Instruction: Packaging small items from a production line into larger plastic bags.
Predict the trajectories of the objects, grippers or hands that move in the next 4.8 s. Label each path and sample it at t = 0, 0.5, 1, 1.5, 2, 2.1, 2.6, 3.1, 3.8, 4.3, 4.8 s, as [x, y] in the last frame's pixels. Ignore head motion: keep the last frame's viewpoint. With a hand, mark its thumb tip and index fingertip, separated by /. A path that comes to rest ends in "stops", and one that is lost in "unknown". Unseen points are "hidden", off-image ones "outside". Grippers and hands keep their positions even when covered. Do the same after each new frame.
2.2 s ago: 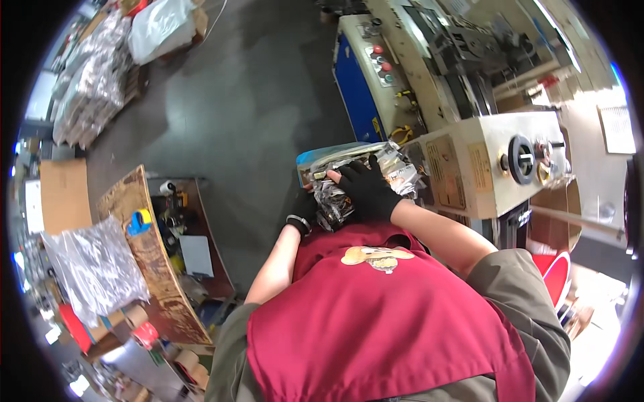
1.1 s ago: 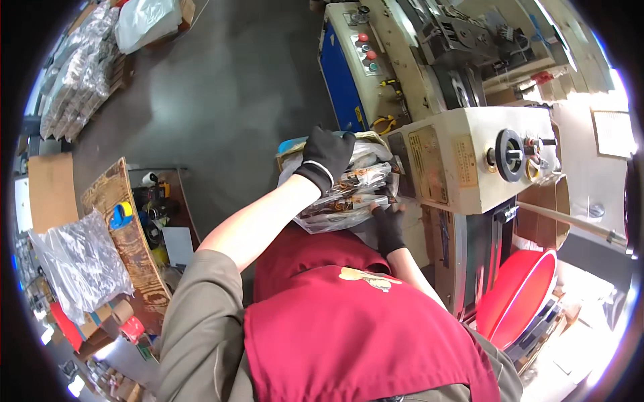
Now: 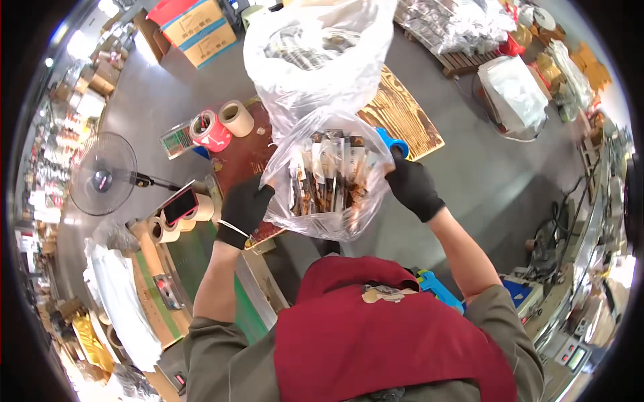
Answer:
clear plastic bag filled with cutlery packets: [328, 176] [310, 183] [305, 183] [302, 160] [306, 173] [306, 173] [307, 175] [308, 185] [475, 15] [328, 18] [327, 31]
blue tape dispenser: [393, 145] [393, 145] [382, 144] [306, 160] [376, 200] [357, 197] [394, 139] stops
large translucent white plastic sack: [317, 55] [317, 55] [317, 55] [317, 55] [317, 55] [317, 55] [317, 55] [317, 55] [317, 53] [288, 86] [315, 33]
left hand: [273, 187]/[269, 191] [338, 202]/[330, 194] [315, 226]/[319, 211] [322, 195]/[319, 186] [324, 196]/[317, 193] [327, 197]/[320, 195] [331, 203]/[331, 194] [291, 209]/[299, 202] [263, 33]/[256, 31] [234, 20]/[235, 19] [234, 3]/outside
right hand: [387, 169]/[389, 168] [297, 171]/[295, 171] [385, 159]/[386, 136] [325, 177]/[312, 148] [380, 207]/[378, 190] [361, 207]/[363, 193] [362, 178]/[355, 162] [312, 194]/[318, 166] [538, 53]/[522, 45] outside [299, 37]/[298, 35]

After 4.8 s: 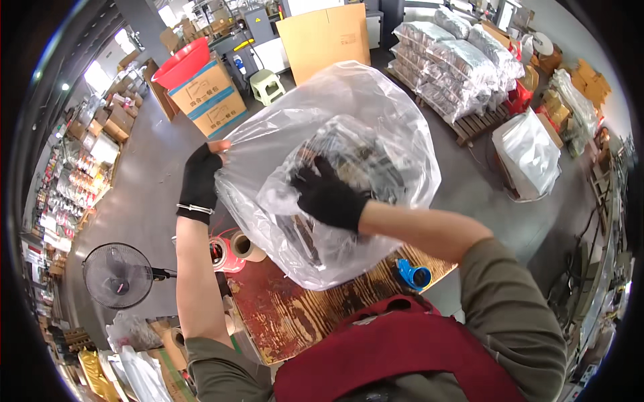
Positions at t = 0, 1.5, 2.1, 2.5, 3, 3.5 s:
clear plastic bag filled with cutlery packets: [342, 176] [296, 268] hidden hidden hidden hidden
large translucent white plastic sack: [327, 176] [315, 210] [280, 203] [280, 203] [280, 203] hidden
left hand: [222, 158]/[230, 145] [261, 297]/[244, 278] outside outside outside outside
right hand: [310, 198]/[308, 192] [426, 283]/[424, 258] outside outside outside outside

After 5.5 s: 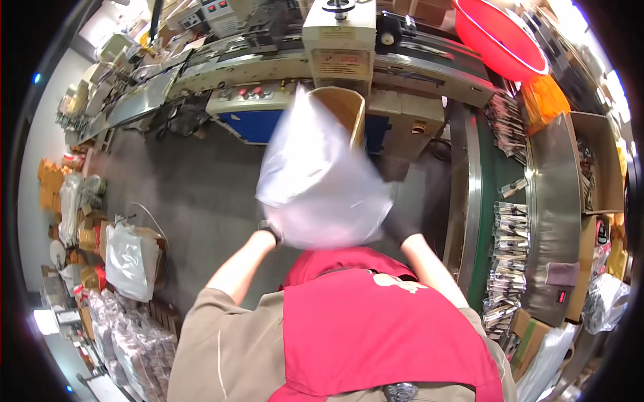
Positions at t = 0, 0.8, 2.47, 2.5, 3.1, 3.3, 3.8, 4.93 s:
thin clear plastic liner bag: [320, 181] [341, 130] hidden hidden hidden [336, 106] stops
bunch of wrapped cutlery packets: [506, 266] [506, 266] [509, 302] [512, 293] [527, 242] [520, 246] [484, 149] hidden
left hand: [286, 203]/[274, 188] [308, 93]/[311, 92] [504, 232]/[506, 226] [504, 229]/[507, 223] [536, 224]/[528, 226] [527, 247]/[521, 240] [477, 146]/[475, 156] [328, 123]/[323, 120]
right hand: [381, 214]/[380, 206] [380, 112]/[380, 105] [508, 329]/[506, 338] [510, 324]/[508, 333] [535, 252]/[530, 256] [523, 253]/[515, 254] [489, 139]/[486, 134] [441, 165]/[443, 164]

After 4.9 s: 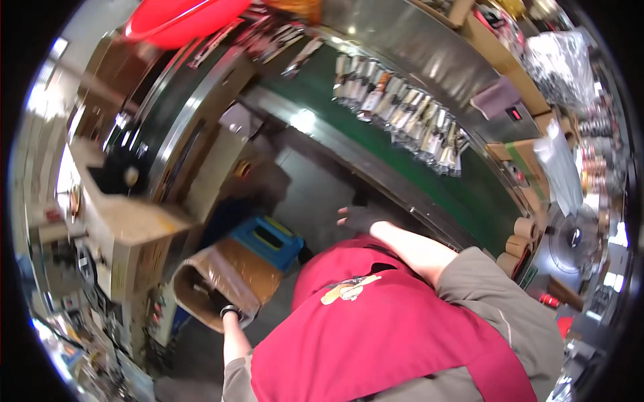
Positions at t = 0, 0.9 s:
left hand: [224, 288]/[217, 285] [378, 121]/[387, 107]
right hand: [343, 224]/[342, 212] [435, 143]/[461, 142]

